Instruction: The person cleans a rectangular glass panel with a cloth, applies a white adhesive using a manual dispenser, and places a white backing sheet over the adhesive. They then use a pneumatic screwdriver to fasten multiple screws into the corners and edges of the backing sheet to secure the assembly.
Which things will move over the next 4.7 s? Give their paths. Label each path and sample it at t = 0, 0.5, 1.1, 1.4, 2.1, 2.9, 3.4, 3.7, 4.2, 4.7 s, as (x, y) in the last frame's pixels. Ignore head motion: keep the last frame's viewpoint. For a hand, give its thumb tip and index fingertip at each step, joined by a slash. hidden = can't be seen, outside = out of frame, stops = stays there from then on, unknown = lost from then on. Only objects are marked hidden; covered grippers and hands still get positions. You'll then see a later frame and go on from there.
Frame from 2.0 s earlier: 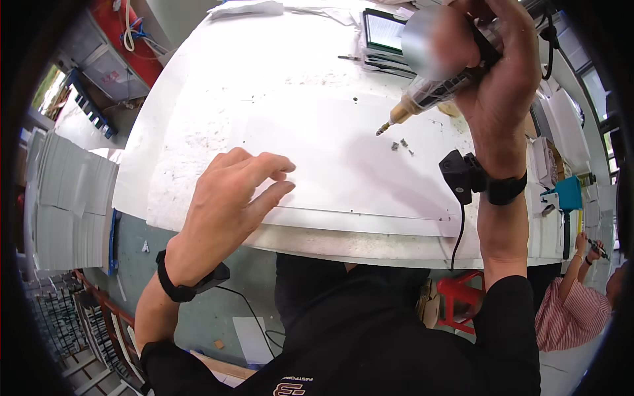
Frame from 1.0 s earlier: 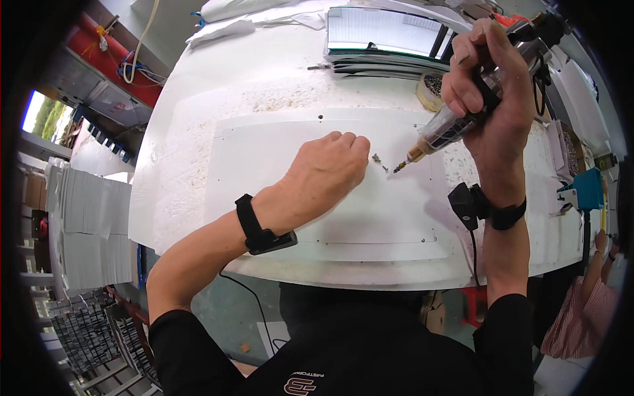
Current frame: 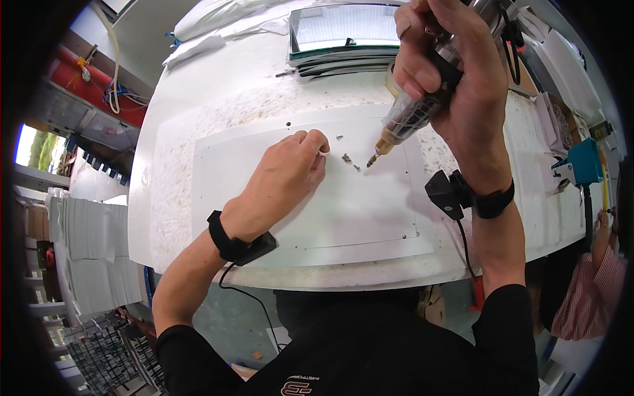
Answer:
pneumatic screwdriver: (436, 81) (434, 80) (397, 94) (236, 101) (169, 125) (162, 126) (162, 125) (153, 129) (113, 144) (150, 112)
small metal screw: hidden hidden hidden (295, 203) (278, 184) (270, 186) (268, 184) (264, 183) (214, 156) (225, 141)
left hand: (320, 158)/(321, 148) (314, 181)/(315, 170) (302, 188)/(298, 183) (254, 199)/(252, 199) (219, 195)/(226, 197) (214, 202)/(213, 198) (212, 203)/(212, 194) (209, 201)/(213, 191) (198, 172)/(203, 160) (210, 156)/(214, 144)
right hand: outside/(430, 12) outside/(429, 9) outside outside (124, 22)/(119, 60) (121, 30)/(113, 71) (117, 30)/(114, 71) (108, 36)/(101, 80) (62, 111)/(91, 123) (111, 99)/(129, 110)

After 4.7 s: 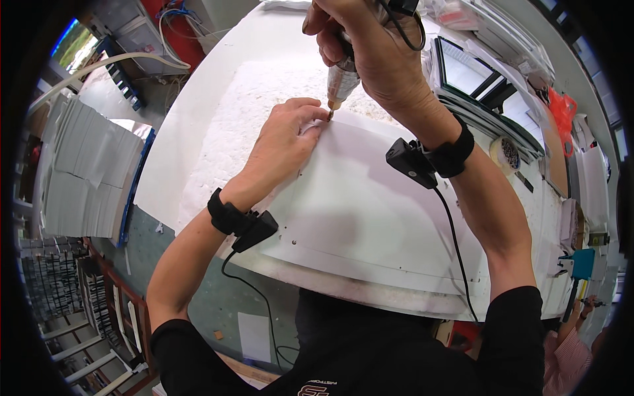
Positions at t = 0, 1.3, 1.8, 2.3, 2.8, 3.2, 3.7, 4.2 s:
pneumatic screwdriver: (355, 48) (336, 50) (499, 83) (568, 203) (569, 242) (563, 252) (559, 248) (567, 267)
small metal screw: (446, 184) (446, 184) (446, 184) (443, 185) (455, 233) (468, 257) (468, 255) (502, 272)
left hand: (316, 129)/(323, 118) (310, 148)/(320, 122) (312, 146)/(322, 126) (437, 186)/(442, 178) (452, 234)/(451, 229) (468, 258)/(466, 250) (472, 259)/(469, 247) (471, 265)/(482, 259)
right hand: outside/(312, 19) (285, 14)/(300, 46) unknown

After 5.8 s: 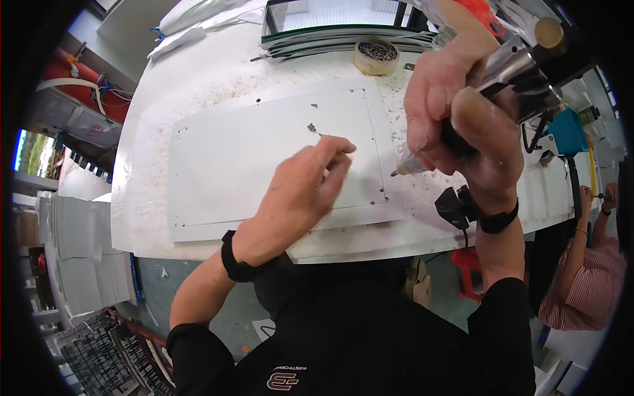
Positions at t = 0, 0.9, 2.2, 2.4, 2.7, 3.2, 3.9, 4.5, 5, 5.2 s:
pneumatic screwdriver: (466, 114) (467, 67) (442, 70) (442, 68) (443, 67) (426, 61) (434, 65) (438, 65) stops
small metal screw: (314, 105) (312, 102) (355, 162) (354, 163) (371, 146) (375, 133) (372, 140) stops
left hand: (343, 169)/(348, 152) (306, 106)/(309, 99) (355, 162)/(351, 146) (354, 161)/(352, 147) (360, 156)/(361, 139) (358, 148)/(363, 132) (294, 134)/(297, 126) (305, 136)/(308, 129) (303, 135)/(303, 127) (319, 141)/(315, 133)
right hand: (455, 94)/(429, 93) outside/(462, 13) outside/(450, 11) outside/(457, 5) outside/(430, 17) (393, 5)/(396, 32) (410, 12)/(401, 33) outside/(433, 18) outside/(431, 24) outside/(443, 24)

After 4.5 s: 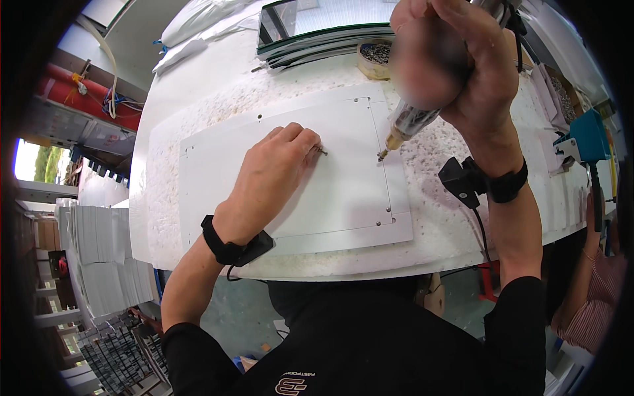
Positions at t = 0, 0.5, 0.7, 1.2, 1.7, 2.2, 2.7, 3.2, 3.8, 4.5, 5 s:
pneumatic screwdriver: (441, 81) (441, 76) (447, 76) (450, 82) (446, 83) (390, 27) (385, 32) (369, 39) (399, 30) (391, 37) (394, 42)
small metal screw: (324, 152) (324, 152) (332, 151) (351, 172) (355, 170) (364, 100) (366, 99) (360, 89) hidden hidden hidden
left hand: (311, 152)/(313, 144) (309, 150)/(307, 142) (324, 158)/(319, 150) (344, 173)/(338, 164) (348, 172)/(344, 161) (355, 113)/(357, 100) (353, 113)/(358, 102) (345, 109)/(350, 95) (352, 120)/(355, 107) (363, 126)/(369, 125) (357, 126)/(347, 121)
right hand: outside/(432, 19) outside/(429, 27) outside/(445, 25) outside/(460, 4) outside outside outside/(352, 5) (310, 18)/(331, 29) outside outside outside

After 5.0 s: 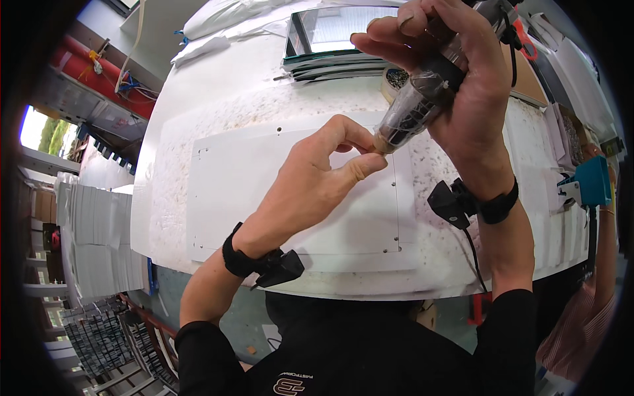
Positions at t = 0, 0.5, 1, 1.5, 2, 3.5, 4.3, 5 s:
pneumatic screwdriver: (432, 85) (414, 84) (427, 79) (382, 144) (287, 187) (184, 256) (336, 101) (373, 75)
small metal screw: hidden hidden (347, 177) (283, 221) (281, 240) hidden (276, 252) (276, 252)
small metal screw: hidden hidden hidden (322, 171) (322, 171) (322, 171) (322, 171) (309, 185)
left hand: (380, 157)/(369, 149) (367, 165)/(364, 151) (337, 177)/(337, 171) (281, 224)/(271, 220) (279, 242)/(269, 231) (284, 263)/(275, 245) (298, 191)/(301, 178) (308, 179)/(301, 177)
right hand: outside/(427, 12) outside outside (414, 9)/(365, 28) (284, 40)/(233, 76) (159, 262)/(178, 250) outside/(284, 13) outside

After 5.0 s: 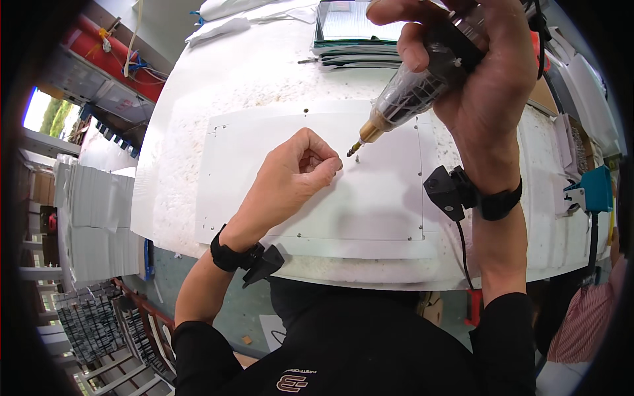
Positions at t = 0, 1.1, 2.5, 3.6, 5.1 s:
pneumatic screwdriver: (441, 63) (413, 73) (280, 51) (308, 56) (303, 58)
small metal screw: (338, 169) (329, 170) (289, 110) (287, 114) hidden
small metal screw: (358, 158) (358, 158) (358, 158) (358, 158) (258, 176)
left hand: (335, 164)/(328, 161) (327, 170)/(322, 159) (294, 123)/(302, 115) (301, 153)/(315, 133) (263, 179)/(259, 172)
right hand: outside outside/(428, 2) outside/(247, 14) (265, 5)/(271, 23) outside

